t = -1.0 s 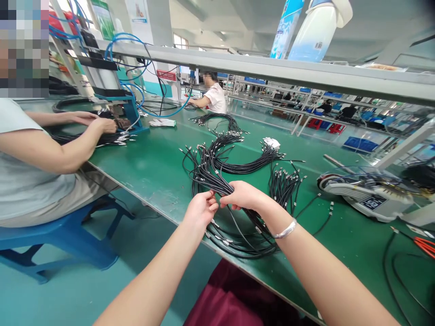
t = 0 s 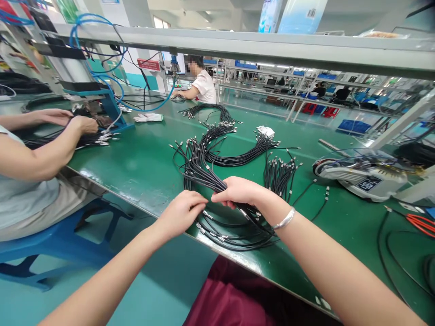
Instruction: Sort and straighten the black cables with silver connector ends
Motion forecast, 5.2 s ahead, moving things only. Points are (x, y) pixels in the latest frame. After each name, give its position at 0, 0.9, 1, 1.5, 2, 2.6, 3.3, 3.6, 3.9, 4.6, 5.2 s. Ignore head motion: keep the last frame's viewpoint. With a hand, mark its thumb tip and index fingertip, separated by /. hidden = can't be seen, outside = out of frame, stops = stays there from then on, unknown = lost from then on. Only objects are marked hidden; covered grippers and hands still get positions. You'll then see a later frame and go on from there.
left hand: (205, 203)/(206, 199) (199, 197)/(204, 196) (198, 193)/(201, 191) (202, 191)/(205, 188) (235, 204)/(235, 211) (208, 228)/(213, 226) (212, 214)/(210, 216) (211, 210)/(211, 209) (216, 222)/(225, 215) (220, 223)/(216, 225) (174, 187)/(178, 185)
right hand: (214, 202)/(219, 202) (223, 209)/(220, 204) (225, 207)/(224, 205) (216, 197)/(216, 194) (216, 200)/(218, 198) (216, 204)/(220, 204) (219, 210)/(219, 206) (218, 212)/(219, 204) (219, 211)/(217, 204) (225, 207)/(221, 204) (222, 214)/(222, 205)

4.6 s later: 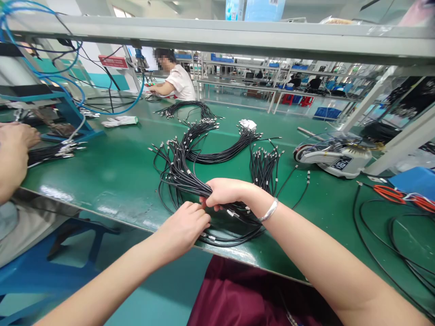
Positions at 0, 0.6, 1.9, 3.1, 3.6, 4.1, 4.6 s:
bundle of black cables with silver connectors: (217, 195) (217, 196) (213, 204) (215, 205) (220, 204) (220, 194) (219, 199)
left hand: (207, 224)/(204, 226) (155, 194)/(159, 192) (205, 232)/(203, 239) (168, 201)/(171, 201) (168, 199)/(175, 195) (192, 220)/(200, 211) (196, 220)/(200, 220)
right hand: (210, 207)/(206, 204) (208, 214)/(208, 205) (207, 213)/(204, 216) (211, 225)/(202, 214) (219, 221)/(212, 214) (209, 207)/(211, 209) (206, 222)/(209, 211)

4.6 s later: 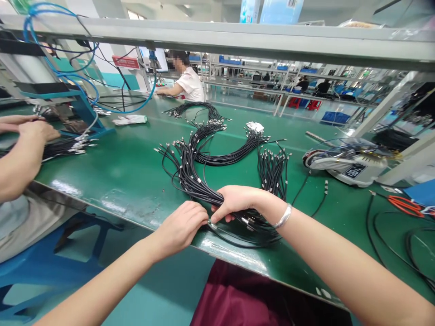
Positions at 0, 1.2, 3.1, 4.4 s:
bundle of black cables with silver connectors: (228, 203) (233, 180) (269, 127) (277, 153)
single black cable: (245, 247) (245, 247) (322, 214) (239, 202)
left hand: (204, 222)/(209, 223) (193, 186)/(196, 179) (362, 195)/(355, 197) (157, 249)/(149, 253)
right hand: (215, 226)/(218, 214) (220, 191)/(221, 191) (265, 140)/(270, 140) (287, 173)/(284, 169)

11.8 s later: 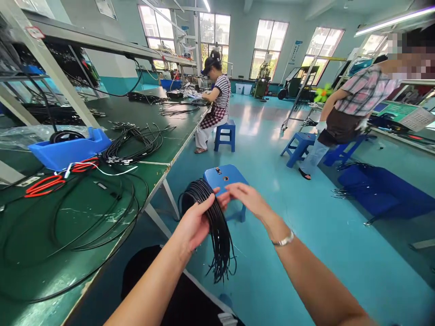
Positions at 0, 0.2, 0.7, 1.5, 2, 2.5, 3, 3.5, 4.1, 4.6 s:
bundle of black cables with silver connectors: (207, 204) (203, 195) (202, 195) (189, 200) (195, 204) (202, 206) (198, 208) (196, 210) (198, 199) (190, 202)
left hand: (217, 194)/(222, 189) (213, 192)/(211, 176) (199, 196)/(197, 176) (200, 199)/(195, 183) (201, 194)/(195, 184) (200, 192)/(206, 195) (210, 203)/(207, 201) (204, 200)/(206, 197) (197, 199)/(196, 183) (196, 197)/(194, 183)
right hand: (226, 192)/(223, 190) (223, 227)/(221, 219) (233, 200)/(230, 205) (213, 217)/(208, 214) (221, 224)/(218, 224) (228, 202)/(227, 204) (223, 223)/(223, 222) (218, 224)/(222, 224) (233, 231)/(224, 225) (218, 226)/(218, 226)

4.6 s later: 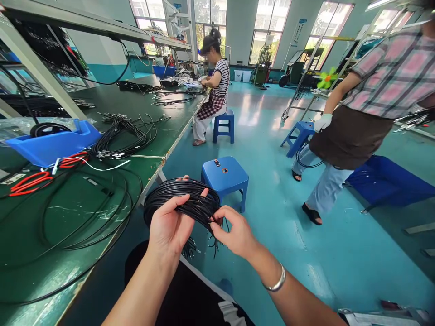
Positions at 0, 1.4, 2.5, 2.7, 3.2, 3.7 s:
bundle of black cables with silver connectors: (184, 199) (186, 185) (192, 217) (202, 214) (242, 207) (275, 168)
left hand: (189, 194)/(187, 180) (187, 175)/(187, 166) (204, 204)/(204, 202) (200, 207)/(207, 208) (186, 256)/(192, 260) (168, 247)/(174, 245)
right hand: (214, 223)/(214, 223) (211, 220)/(210, 217) (213, 242)/(210, 197) (216, 233)/(209, 223) (238, 214)/(246, 217) (288, 163)/(290, 175)

